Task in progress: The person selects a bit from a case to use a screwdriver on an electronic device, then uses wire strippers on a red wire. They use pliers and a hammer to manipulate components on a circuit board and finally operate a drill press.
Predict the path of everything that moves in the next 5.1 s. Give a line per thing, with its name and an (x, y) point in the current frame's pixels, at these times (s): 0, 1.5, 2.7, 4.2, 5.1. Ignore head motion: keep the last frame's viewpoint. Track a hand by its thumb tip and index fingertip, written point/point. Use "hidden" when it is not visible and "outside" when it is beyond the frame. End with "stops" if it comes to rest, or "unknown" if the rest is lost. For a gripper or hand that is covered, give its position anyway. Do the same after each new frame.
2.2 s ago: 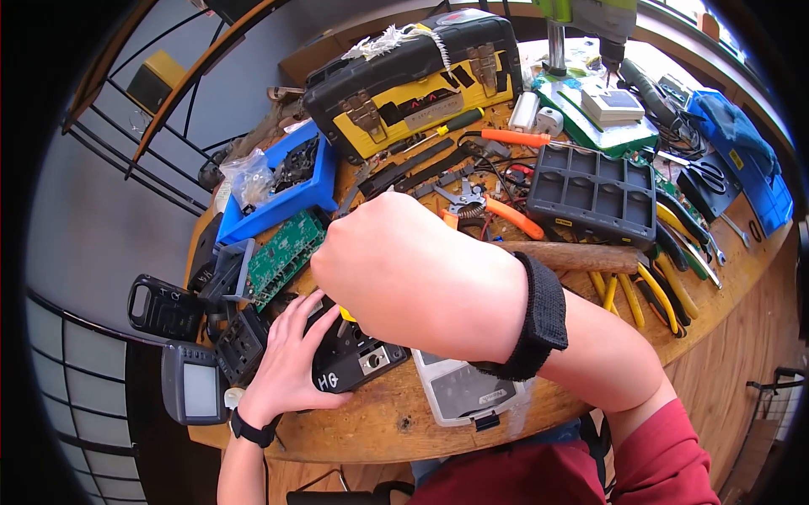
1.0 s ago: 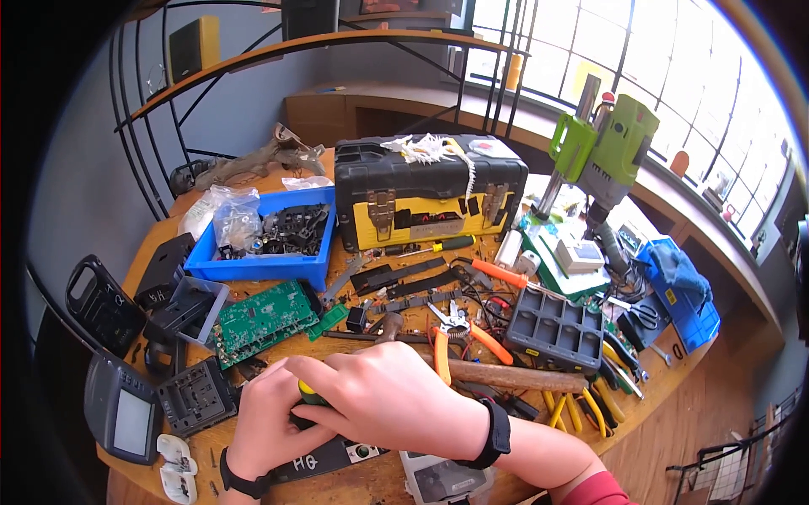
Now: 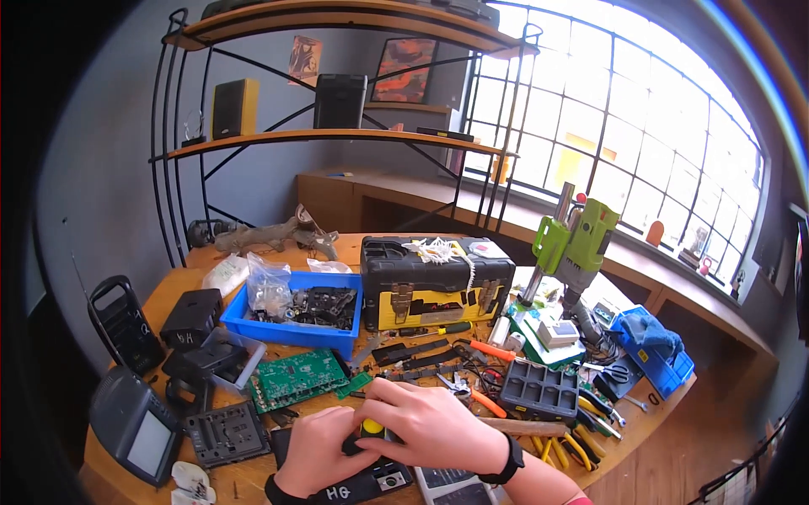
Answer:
stubby yellow and green screwdriver: (370, 431) hidden (329, 430) hidden (355, 410)
left hand: (378, 450)/(365, 425) (332, 430)/(310, 398) (350, 419)/(339, 391) (250, 390)/(257, 371) (334, 413)/(351, 397)
right hand: (364, 442)/(366, 418) (371, 402)/(374, 379) (339, 407)/(344, 384) (385, 427)/(383, 411) (563, 269)/(549, 273)

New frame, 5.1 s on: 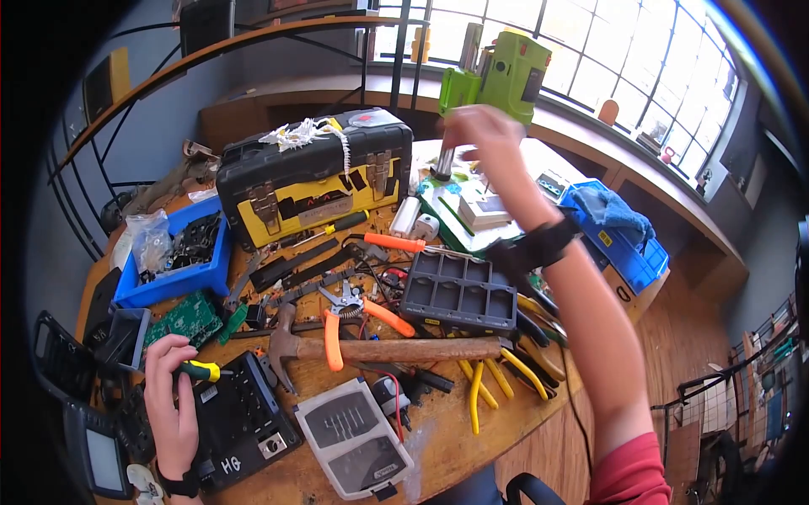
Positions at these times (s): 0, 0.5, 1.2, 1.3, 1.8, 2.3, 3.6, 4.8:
stubby yellow and green screwdriver: (200, 370) (204, 364) (201, 367) (201, 367) (204, 368) (207, 366) (230, 351) (222, 362)
drill press feed lever with red knob: hidden hidden hidden hidden (554, 97) (541, 111) (539, 121) (537, 107)
left hand: (181, 379)/(188, 357) (185, 369)/(190, 346) (175, 369)/(184, 350) (176, 370)/(183, 348) (177, 371)/(184, 349) (182, 367)/(191, 349) (208, 343)/(219, 328) (203, 349)/(213, 341)
right hand: (458, 114)/(441, 124) (547, 76)/(531, 75) (528, 63)/(504, 67) (529, 61)/(505, 66) (572, 88)/(533, 87) (548, 108)/(537, 119) (537, 123)/(543, 115) (546, 114)/(550, 115)

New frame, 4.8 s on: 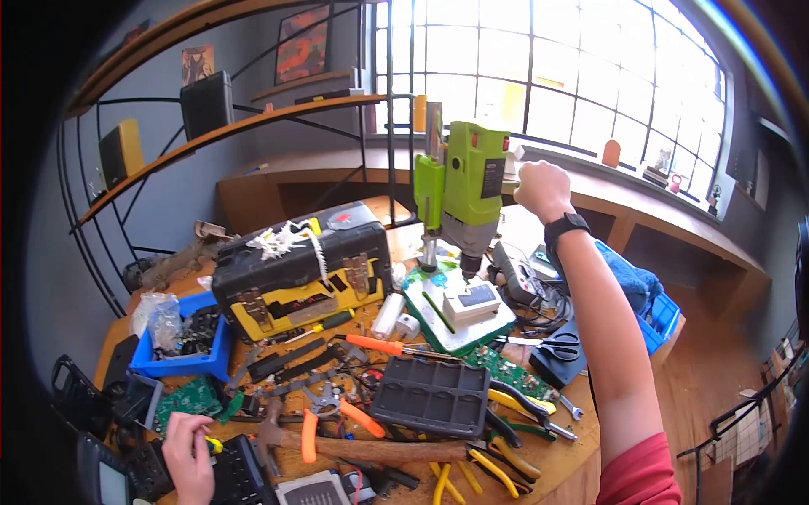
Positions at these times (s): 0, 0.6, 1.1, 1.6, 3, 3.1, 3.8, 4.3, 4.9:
stubby yellow and green screwdriver: (212, 444) hidden hidden hidden (325, 338) (325, 342) (330, 343) (342, 346) (334, 350)
left hand: (197, 432)/(204, 427) (211, 444)/(213, 438) (204, 444)/(203, 434) (180, 436)/(169, 420) (267, 386)/(264, 366) (261, 384)/(260, 368) (263, 386)/(260, 363) stops
right hand: (523, 188)/(528, 187) (527, 175)/(522, 167) (506, 263)/(511, 255) (243, 477)/(225, 438) (299, 368)/(286, 333) (301, 369)/(288, 336) (301, 371)/(290, 332) (309, 368)/(300, 336) (302, 364)/(294, 341)

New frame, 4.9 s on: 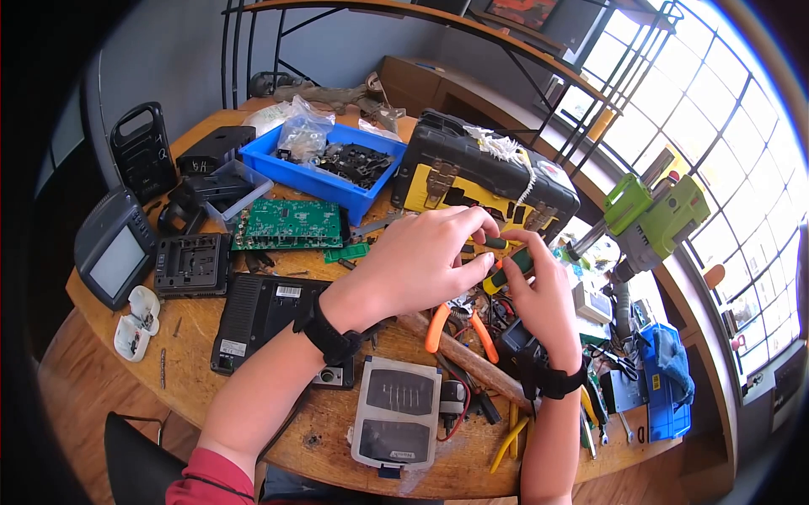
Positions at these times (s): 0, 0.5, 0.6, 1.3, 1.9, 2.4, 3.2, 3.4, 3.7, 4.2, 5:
stubby yellow and green screwdriver: (512, 268) (508, 268) (507, 271) (570, 273) (550, 297) stops
black eight-slot battery charger tray: (516, 341) (516, 341) (516, 341) (516, 341) (516, 341) (516, 341) (516, 341) (516, 341) (516, 341) (521, 337) (290, 307)
left hand: (482, 259)/(483, 231) (481, 256)/(481, 228) (481, 257)/(481, 229) (484, 272)/(482, 247) (496, 261)/(491, 223) (393, 154)/(448, 152) (500, 222)/(542, 205) (484, 154)/(496, 133) (391, 143)/(438, 106) (388, 137)/(437, 113) (221, 270)/(244, 238)
right hand: (506, 263)/(509, 239) (497, 269)/(501, 242) (497, 274)/(503, 244) (571, 266)/(573, 266) (548, 261)/(556, 238) (468, 256)/(490, 210) (442, 304)/(468, 216) (489, 257)/(530, 204) (526, 250)/(556, 210) (529, 386)/(557, 317) (296, 359)/(274, 255)

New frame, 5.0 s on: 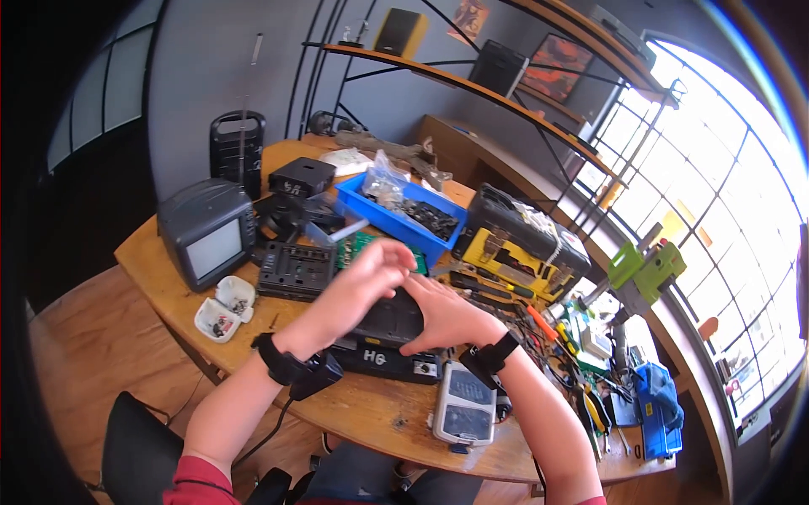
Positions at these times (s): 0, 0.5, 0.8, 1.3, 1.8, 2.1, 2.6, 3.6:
black eight-slot battery charger tray: (387, 319) (398, 321) (401, 320) (403, 319) (416, 320) (397, 311) stops
left hand: (398, 274)/(408, 258) (391, 330)/(389, 280) (390, 326)/(390, 283) (386, 322)/(388, 280) (394, 330)/(397, 288) (389, 328)/(401, 288) (390, 328)/(403, 289) (463, 351)/(472, 323)
right hand: (406, 353)/(397, 276) (397, 350)/(400, 273) (534, 337)/(549, 301) (578, 413)/(598, 400) (581, 403)/(598, 388) (570, 437)/(581, 428) (549, 446)/(578, 411) (530, 381)/(540, 357)

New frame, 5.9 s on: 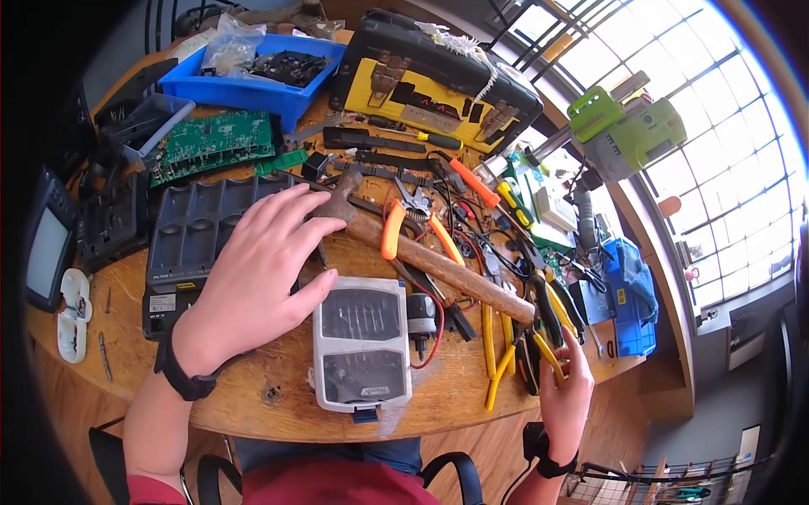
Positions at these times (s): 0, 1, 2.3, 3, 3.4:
yellow-handled pliers: (497, 331) (385, 236) (386, 144) (356, 145) (362, 150)
green circuit board: (212, 143) (212, 143) (237, 135) (316, 50) (315, 34)
right hand: (544, 367)/(563, 330) (441, 271)/(457, 186) (417, 163)/(392, 140) (385, 170)/(369, 156) (406, 164)/(389, 154)

